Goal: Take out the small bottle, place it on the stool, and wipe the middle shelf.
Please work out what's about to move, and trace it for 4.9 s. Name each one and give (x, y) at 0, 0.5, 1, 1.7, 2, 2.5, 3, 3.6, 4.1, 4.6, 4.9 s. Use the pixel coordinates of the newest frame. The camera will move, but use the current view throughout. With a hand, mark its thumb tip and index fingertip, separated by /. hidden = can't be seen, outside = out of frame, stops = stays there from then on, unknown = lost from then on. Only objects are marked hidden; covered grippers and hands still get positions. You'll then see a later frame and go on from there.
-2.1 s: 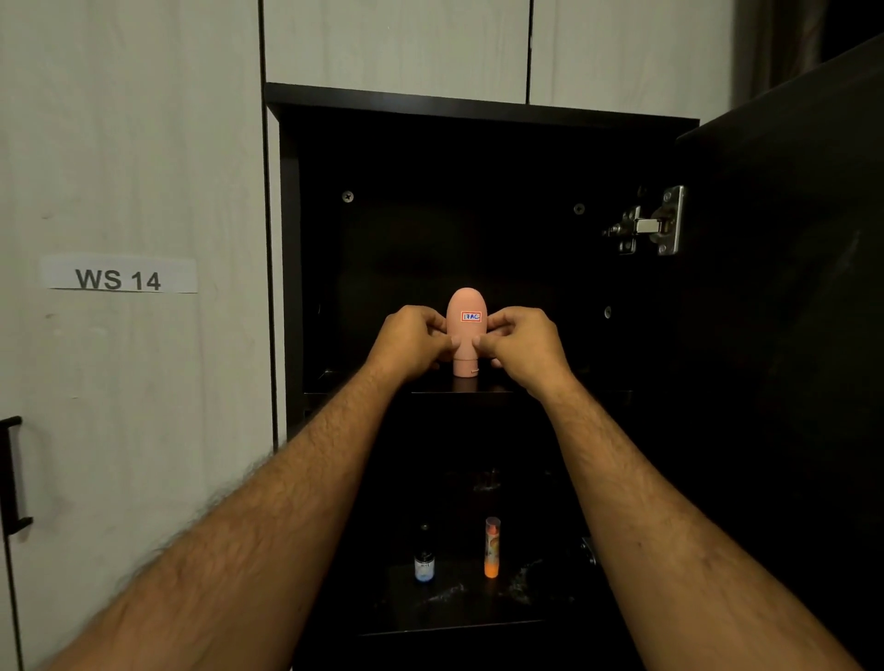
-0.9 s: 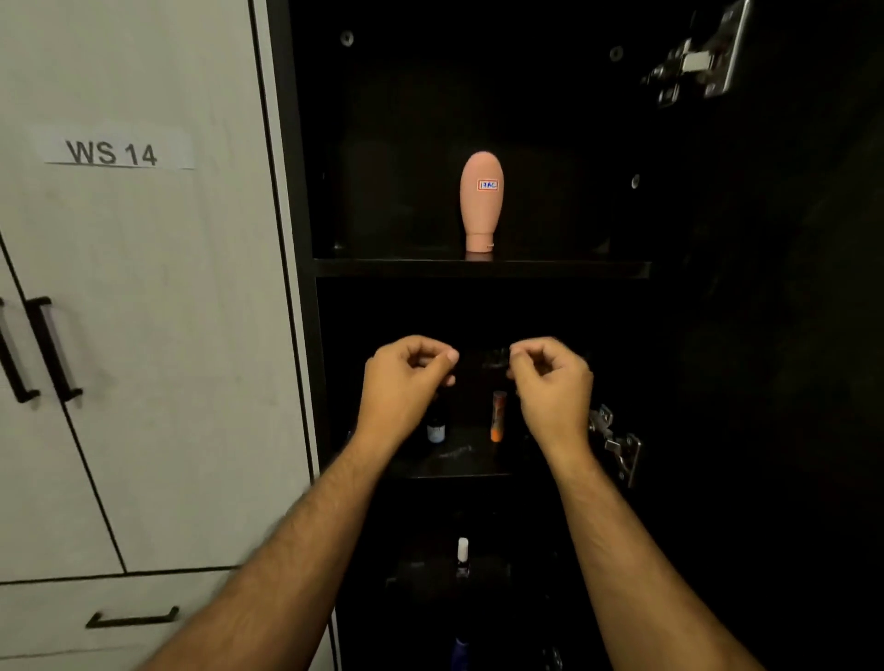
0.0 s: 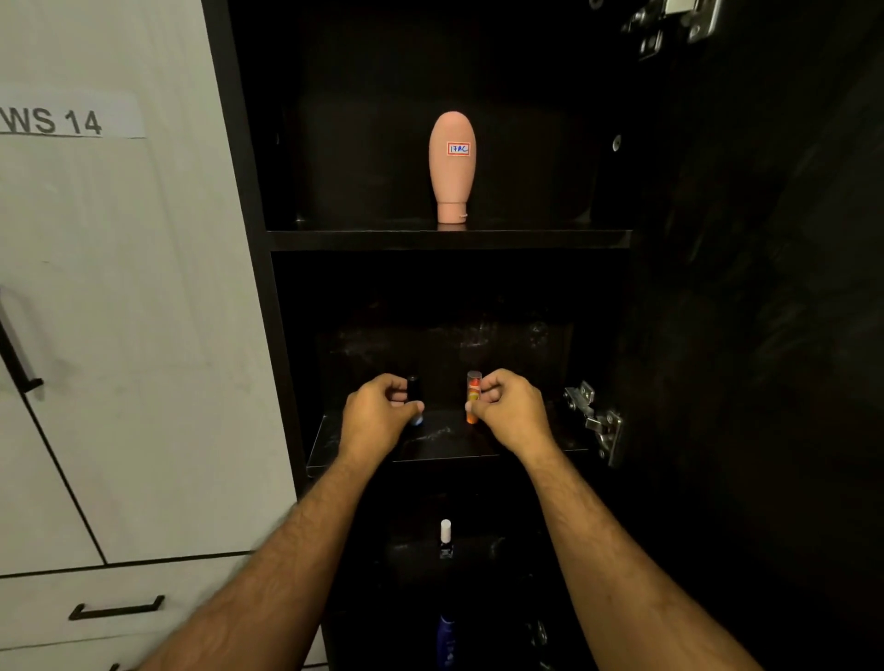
small blue bottle with black cap: (414, 403) (420, 412) (363, 480) outside outside outside outside outside hidden hidden hidden
orange lip balm tube: (472, 397) (471, 406) (429, 476) outside outside outside outside outside outside outside outside
left hand: (419, 405)/(403, 381) (426, 418)/(416, 400) (368, 488)/(366, 460) outside outside outside outside outside outside outside outside
right hand: (467, 405)/(475, 394) (467, 414)/(471, 408) (426, 483)/(426, 467) outside outside outside outside outside outside outside outside

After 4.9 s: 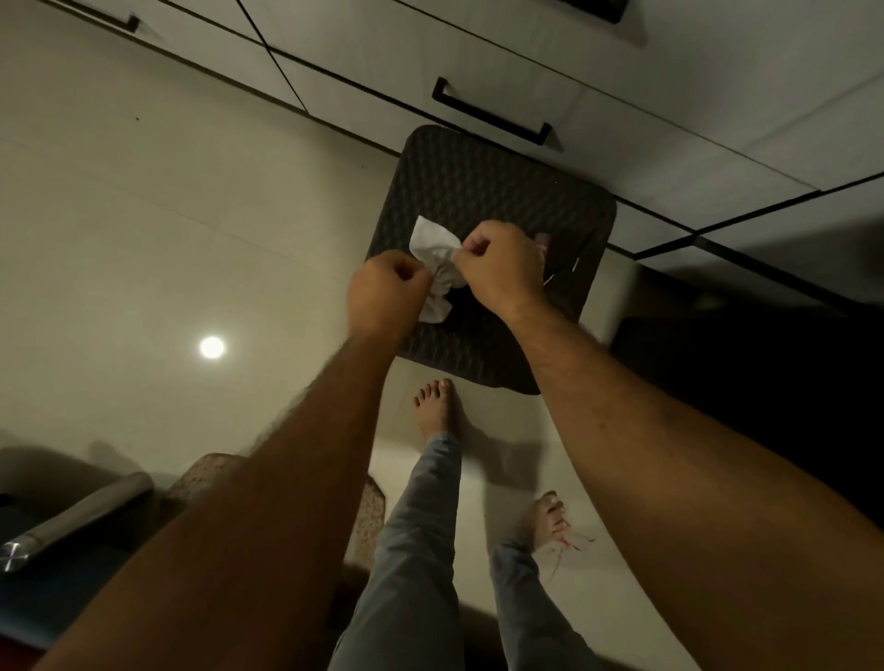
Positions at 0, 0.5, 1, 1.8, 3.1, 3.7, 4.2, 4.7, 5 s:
crumpled white wipe: (437, 268) (875, 401) hidden hidden hidden hidden hidden hidden hidden
left hand: (425, 267)/(428, 273) (779, 383)/(795, 428) unknown
right hand: (465, 248)/(464, 249) outside/(871, 332) unknown

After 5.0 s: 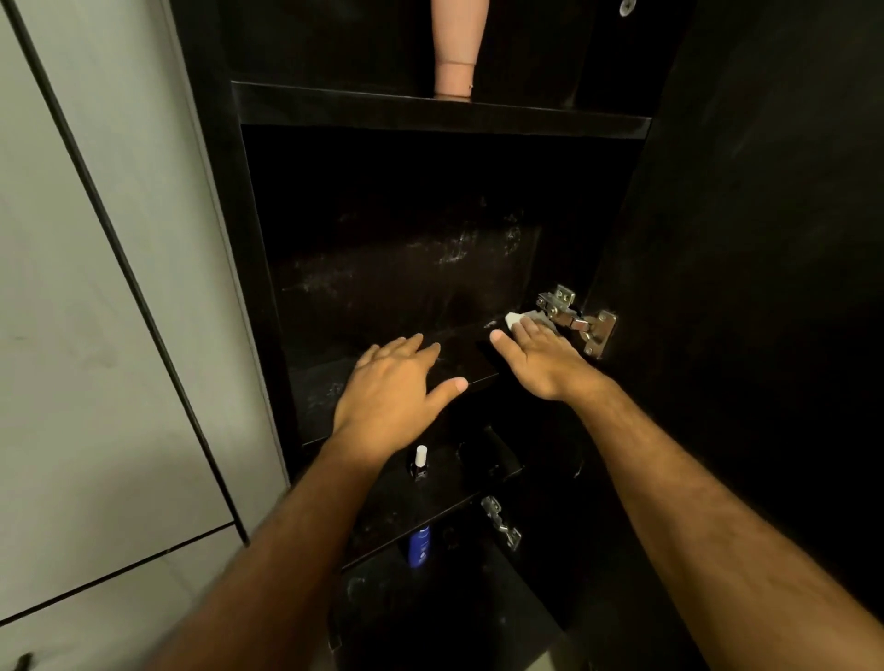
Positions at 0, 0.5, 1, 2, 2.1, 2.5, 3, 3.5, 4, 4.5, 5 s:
crumpled white wipe: (526, 321) (517, 314) (519, 316) (519, 325) (503, 323) (496, 334) (486, 338) (479, 346) (464, 353) (428, 365) (386, 378)
left hand: (463, 374)/(436, 334) (459, 416)/(431, 344) (462, 412)/(430, 342) (428, 412)/(386, 338) (424, 417)/(381, 342) (425, 418)/(379, 341) (423, 422)/(378, 340) (417, 431)/(376, 345) (389, 463)/(353, 387) (320, 467)/(260, 383) (313, 493)/(259, 382)
right hand: (494, 335)/(516, 321) (483, 325)/(507, 313) (487, 327)/(507, 315) (497, 354)/(497, 327) (475, 352)/(478, 326) (486, 373)/(474, 336) (479, 389)/(464, 337) (481, 418)/(459, 345) (474, 442)/(442, 351) (439, 465)/(409, 364) (395, 478)/(368, 373)

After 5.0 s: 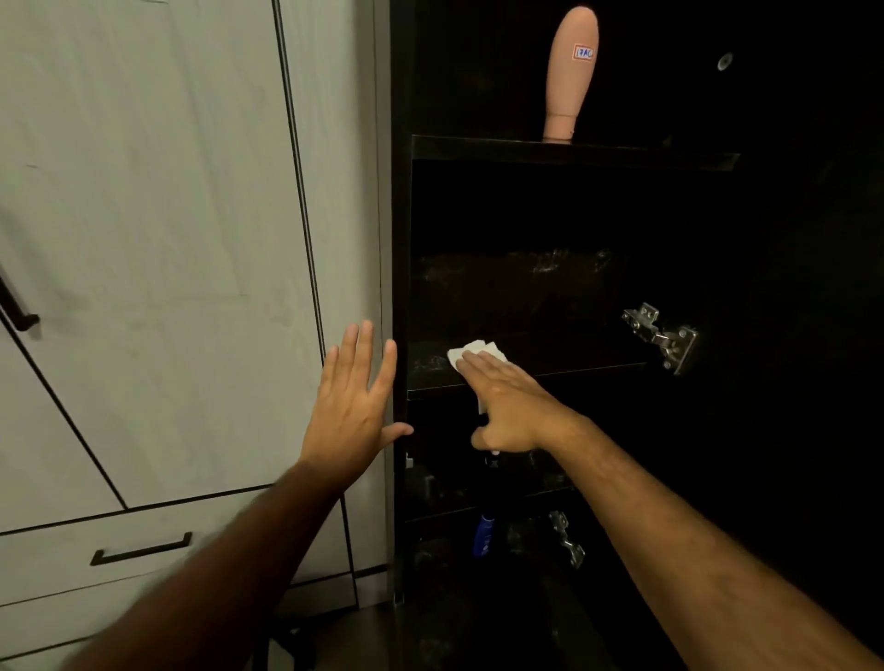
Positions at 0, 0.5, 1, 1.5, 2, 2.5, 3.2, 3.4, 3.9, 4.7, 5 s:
crumpled white wipe: (475, 356) (458, 354) (449, 353) (438, 360) (430, 343) (444, 382) (492, 346) (506, 343) (573, 337) (623, 352) (640, 250)
left hand: (407, 434)/(385, 337) (414, 410)/(386, 332) (399, 311)/(381, 263) (398, 315)/(380, 264) (400, 319)/(381, 267) (399, 317)/(381, 268) (397, 322)/(379, 280) (429, 340)/(388, 286) (531, 343)/(520, 288) (581, 350)/(579, 306) (580, 357)/(582, 314)
right hand: (471, 435)/(461, 351) (453, 433)/(442, 351) (437, 418)/(436, 349) (439, 438)/(423, 356) (408, 418)/(405, 340) (478, 426)/(428, 368) (486, 416)/(478, 338) (500, 418)/(492, 340) (574, 402)/(560, 333) (649, 351)/(614, 342) (649, 266)/(629, 256)

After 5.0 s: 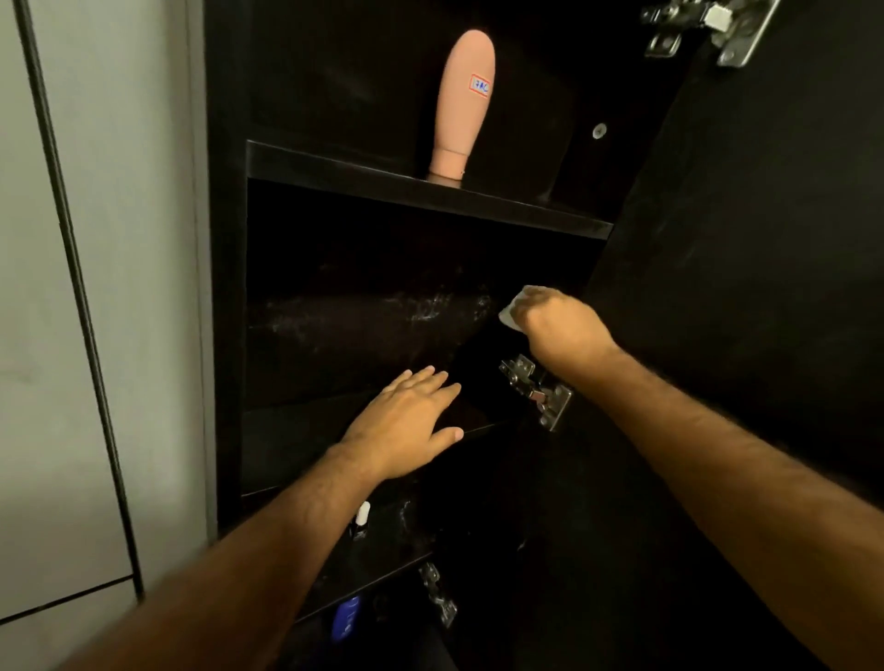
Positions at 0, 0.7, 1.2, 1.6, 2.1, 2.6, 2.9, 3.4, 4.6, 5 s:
crumpled white wipe: (521, 304) (497, 356) (497, 335) (525, 297) (552, 252) (556, 252) (558, 245) (534, 236) (532, 250) (508, 252)
left hand: (464, 423)/(463, 371) (457, 422)/(455, 373) (457, 422)/(454, 373) (456, 424)/(455, 375) (470, 465)/(463, 399) (469, 465)/(467, 402) (465, 464)/(468, 399) (464, 468)/(469, 399) (468, 461)/(471, 401) (467, 458)/(468, 399)
right hand: (530, 323)/(509, 309) (485, 404)/(481, 380) (479, 391)/(494, 334) (505, 368)/(524, 291) (534, 323)/(554, 254) (538, 315)/(556, 256) (526, 309)/(557, 251) (503, 294)/(532, 234) (503, 307)/(524, 262) (482, 263)/(478, 291)

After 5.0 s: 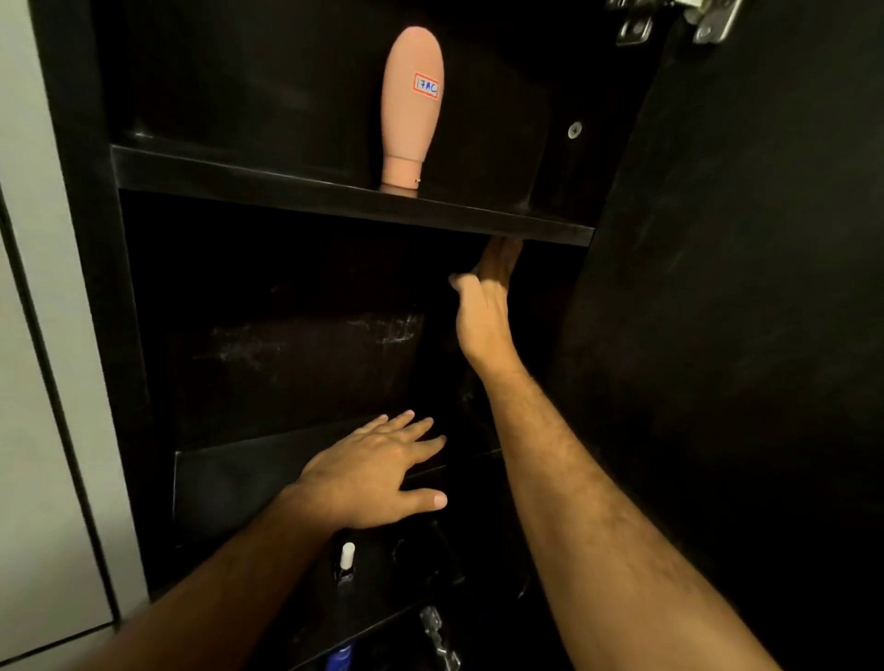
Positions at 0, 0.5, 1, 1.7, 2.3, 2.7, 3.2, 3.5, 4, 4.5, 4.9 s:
crumpled white wipe: (483, 264) (472, 268) (479, 278) (463, 326) (459, 271) (448, 338) (464, 348) (455, 351) (440, 357) (427, 346) (455, 258)
left hand: (446, 494)/(450, 427) (441, 456)/(441, 407) (437, 457)/(431, 412) (433, 451)/(427, 417) (428, 443)/(424, 421) (427, 443)/(422, 419) (387, 451)/(386, 428) (389, 457)/(384, 433) stops
right hand: (455, 278)/(453, 308) (442, 296)/(462, 271) (492, 293)/(481, 272) (487, 317)/(478, 322) (474, 284)/(470, 279) (474, 339)/(460, 340) (494, 329)/(488, 327) (469, 379)/(462, 381) (445, 353)/(440, 362) (435, 353)/(430, 354) (470, 266)/(470, 261)

